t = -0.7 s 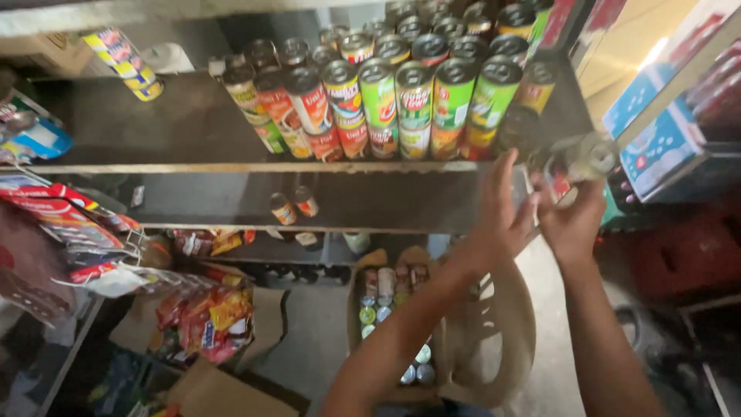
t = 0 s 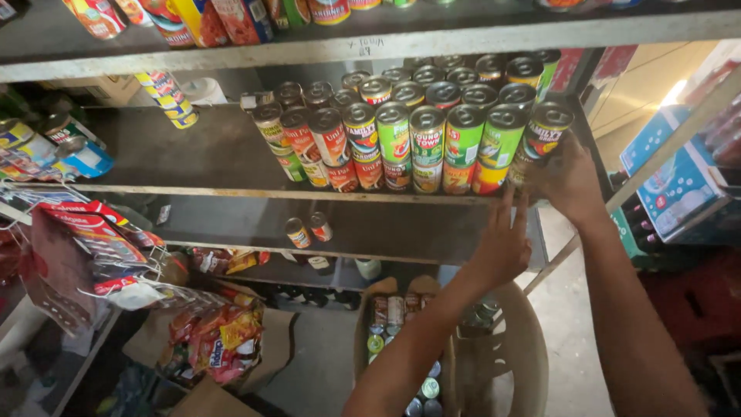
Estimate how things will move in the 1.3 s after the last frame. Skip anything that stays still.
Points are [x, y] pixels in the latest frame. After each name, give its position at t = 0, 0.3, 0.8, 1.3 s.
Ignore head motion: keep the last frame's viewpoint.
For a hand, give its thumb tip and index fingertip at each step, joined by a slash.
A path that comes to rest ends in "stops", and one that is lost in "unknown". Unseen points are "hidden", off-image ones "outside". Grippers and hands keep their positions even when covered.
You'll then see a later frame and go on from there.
left hand: [530, 243]/[522, 196] [521, 269]/[513, 230] [423, 384]/[413, 362] [400, 383]/[395, 375]
right hand: [524, 168]/[544, 136] [530, 196]/[564, 167] [428, 377]/[427, 356] [397, 353]/[407, 318]

